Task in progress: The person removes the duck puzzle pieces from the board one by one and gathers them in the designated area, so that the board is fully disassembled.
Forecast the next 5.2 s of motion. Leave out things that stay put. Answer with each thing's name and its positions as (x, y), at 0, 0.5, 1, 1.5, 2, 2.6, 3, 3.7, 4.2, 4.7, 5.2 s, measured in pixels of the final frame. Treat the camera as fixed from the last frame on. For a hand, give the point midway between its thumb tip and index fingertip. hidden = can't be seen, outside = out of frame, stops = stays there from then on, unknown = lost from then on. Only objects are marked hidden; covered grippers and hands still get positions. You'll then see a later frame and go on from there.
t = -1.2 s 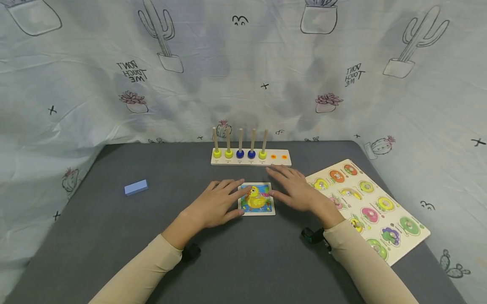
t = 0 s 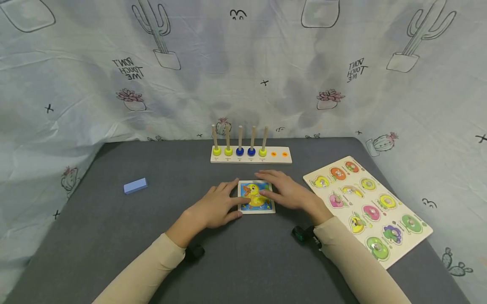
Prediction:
right hand: (255, 185) (250, 188) (247, 188) (245, 188) (243, 190) (242, 191) (242, 192) (246, 190) stops

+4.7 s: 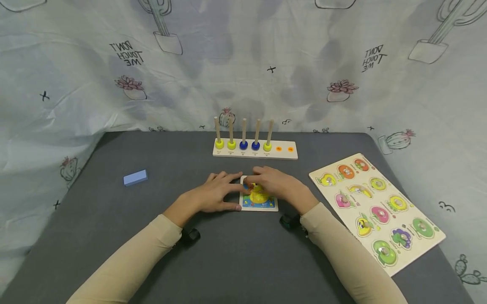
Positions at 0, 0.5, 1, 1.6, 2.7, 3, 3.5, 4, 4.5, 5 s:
blue and orange duck beak puzzle piece: (248, 185) (248, 185) (248, 185) (248, 185) (248, 184) (250, 181) (252, 179) (254, 179) (256, 174) (266, 168)
right hand: (249, 188) (249, 186) (250, 186) (248, 185) (247, 184) (248, 179) (250, 176) (253, 178) (255, 175) (262, 164)

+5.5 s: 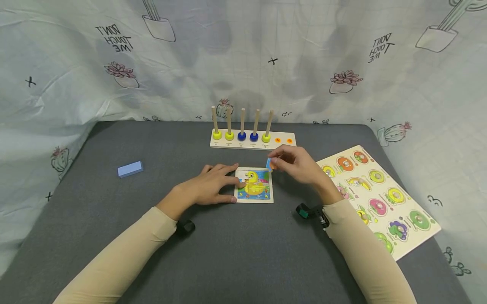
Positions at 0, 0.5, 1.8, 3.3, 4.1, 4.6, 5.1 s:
blue and orange duck beak puzzle piece: (271, 165) (274, 170) (278, 179) (279, 178) (278, 181) hidden hidden
right hand: (270, 160) (274, 166) (274, 175) (276, 176) (262, 172) (253, 171) (246, 171)

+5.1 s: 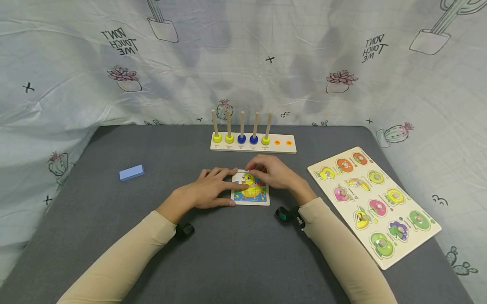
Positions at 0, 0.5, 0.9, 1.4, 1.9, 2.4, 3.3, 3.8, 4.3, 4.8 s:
yellow duck head puzzle piece: (250, 177) (250, 177) (249, 178) (248, 178) (249, 177) (249, 177) (250, 176) (256, 177) (268, 178) (283, 178)
right hand: (245, 173) (243, 174) (242, 176) (241, 178) (241, 178) (243, 176) (246, 171) (251, 174) (262, 172) (277, 174)

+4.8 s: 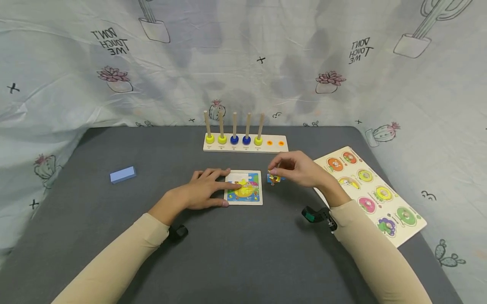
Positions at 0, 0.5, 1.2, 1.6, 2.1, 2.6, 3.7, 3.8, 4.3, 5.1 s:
yellow duck head puzzle piece: (275, 177) (284, 178) stops
right hand: (269, 174) (280, 175) (279, 177) (278, 177) (280, 177) (280, 176) (268, 171) (265, 171) (251, 170) (244, 172)

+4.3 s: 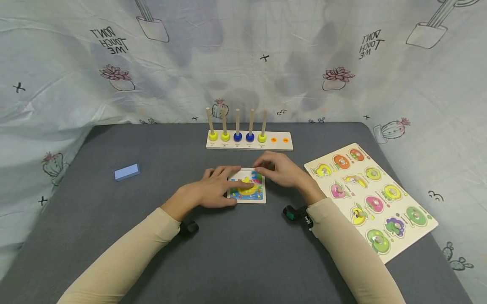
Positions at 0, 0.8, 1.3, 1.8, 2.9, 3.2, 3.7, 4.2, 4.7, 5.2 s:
blue puzzle piece with colorful ball: (257, 176) (257, 177) (256, 177) (254, 175) (257, 174) (258, 174) (265, 173) (281, 167) (291, 170) (295, 173)
right hand: (253, 170) (247, 171) (246, 173) (247, 173) (255, 173) (255, 171) (260, 169) (277, 163) (287, 165) (292, 167)

